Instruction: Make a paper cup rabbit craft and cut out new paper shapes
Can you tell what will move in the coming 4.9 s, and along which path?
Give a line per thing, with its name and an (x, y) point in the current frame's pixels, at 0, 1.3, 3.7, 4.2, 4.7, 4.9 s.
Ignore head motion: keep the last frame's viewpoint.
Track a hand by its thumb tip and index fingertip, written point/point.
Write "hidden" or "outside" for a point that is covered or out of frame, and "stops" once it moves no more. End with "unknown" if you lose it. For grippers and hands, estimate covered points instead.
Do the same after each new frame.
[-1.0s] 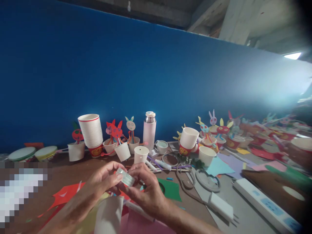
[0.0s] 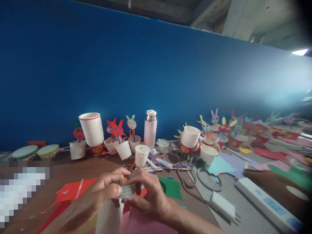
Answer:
roll of clear tape: (126, 191) (122, 185) (113, 175) (115, 175) (111, 169) (113, 168)
right hand: (124, 204)/(126, 188) (125, 195)/(127, 185) unknown

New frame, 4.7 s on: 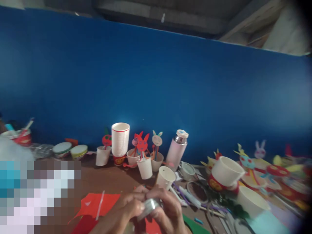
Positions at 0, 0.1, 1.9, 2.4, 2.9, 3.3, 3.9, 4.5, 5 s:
roll of clear tape: (149, 207) (151, 207) (150, 203) (149, 204) (150, 205) (149, 204) (148, 207) (150, 205) (149, 199)
left hand: (146, 205)/(153, 222) (147, 207)/(155, 221) (146, 209)/(156, 212) (147, 210)/(156, 212) unknown
right hand: (158, 216)/(148, 203) (159, 215)/(150, 202) (160, 209)/(149, 198) (162, 204)/(151, 200) (162, 204)/(151, 202) (162, 197)/(153, 197) (159, 203)/(151, 204) (160, 197)/(151, 200) (155, 205)/(147, 195)

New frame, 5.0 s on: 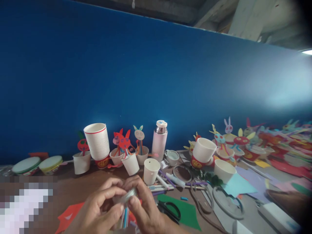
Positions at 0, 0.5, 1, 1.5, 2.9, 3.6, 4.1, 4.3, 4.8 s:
roll of clear tape: (126, 198) (124, 200) (125, 200) (124, 200) (126, 201) (124, 205) (125, 201) stops
left hand: (129, 202)/(132, 201) (128, 203)/(130, 205) (124, 206)/(130, 205) (127, 202)/(127, 206) (127, 199)/(129, 206) (126, 199)/(121, 213) (122, 198)/(123, 207) (124, 197)/(120, 210) (121, 199)/(120, 210)
right hand: (132, 202)/(124, 193) (135, 198)/(126, 199) stops

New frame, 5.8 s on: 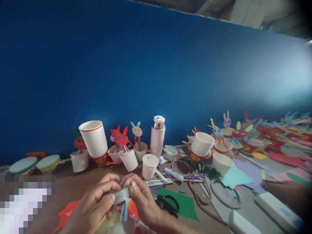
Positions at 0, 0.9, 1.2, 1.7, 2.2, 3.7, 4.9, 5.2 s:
left hand: (118, 195)/(125, 201) (120, 193)/(117, 206) (124, 191)/(118, 206) (122, 182)/(118, 207) (121, 188)/(118, 198) (119, 187)/(118, 201) (119, 181)/(117, 199) (116, 180)/(112, 201)
right hand: (133, 184)/(125, 192) (132, 183)/(123, 191) (130, 190)/(122, 191) (131, 185)/(123, 188) (125, 196)/(124, 189) (124, 204)/(123, 196) (119, 206)/(122, 196) (123, 206)/(121, 196)

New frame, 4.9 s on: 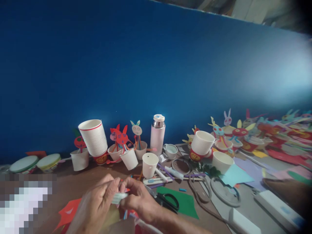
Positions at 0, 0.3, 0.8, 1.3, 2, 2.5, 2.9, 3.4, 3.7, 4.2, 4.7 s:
roll of clear tape: (119, 198) (118, 198) (117, 200) (117, 201) (115, 205) (115, 204) (115, 202) (116, 203) (115, 202) (113, 201) (116, 189)
left hand: (119, 180)/(117, 198) (115, 179)/(112, 199) (113, 180)/(111, 200) (117, 183)/(119, 200) (113, 181)/(110, 208) (115, 184)/(115, 203) (110, 180)/(107, 200) (114, 181)/(110, 202) (112, 181)/(108, 202) (111, 177)/(108, 201) (111, 178)/(116, 188)
right hand: (119, 205)/(121, 195) (122, 205)/(120, 195) (120, 204)/(120, 199) (117, 200)/(122, 199) (122, 207)/(120, 203) (120, 201)/(122, 202) (123, 204)/(120, 203) (121, 203)/(122, 202) (125, 205)/(119, 203) (124, 204)/(119, 201) (122, 193)/(121, 187)

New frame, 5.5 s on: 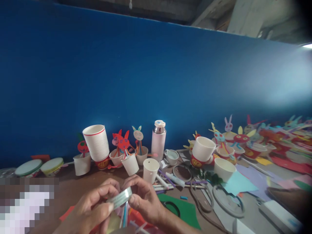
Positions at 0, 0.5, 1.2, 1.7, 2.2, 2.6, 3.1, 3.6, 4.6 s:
roll of clear tape: (120, 198) (122, 201) (121, 200) (122, 198) (123, 191) (122, 191) (122, 191) (123, 197) (125, 192)
left hand: (116, 202)/(118, 208) (121, 205)/(116, 213) (119, 203)/(123, 205) (122, 201)/(125, 206) (124, 192)/(126, 196) (120, 193)/(126, 187) (118, 197)/(125, 195) (121, 195)/(121, 207) (122, 192)/(129, 190)
right hand: (131, 202)/(124, 194) (123, 210)/(121, 196) (123, 212)/(122, 199) (123, 207)/(123, 197) (126, 198)/(124, 182) (129, 195)/(125, 184) (133, 193)/(128, 184) (127, 203)/(122, 190) (133, 188)/(129, 182)

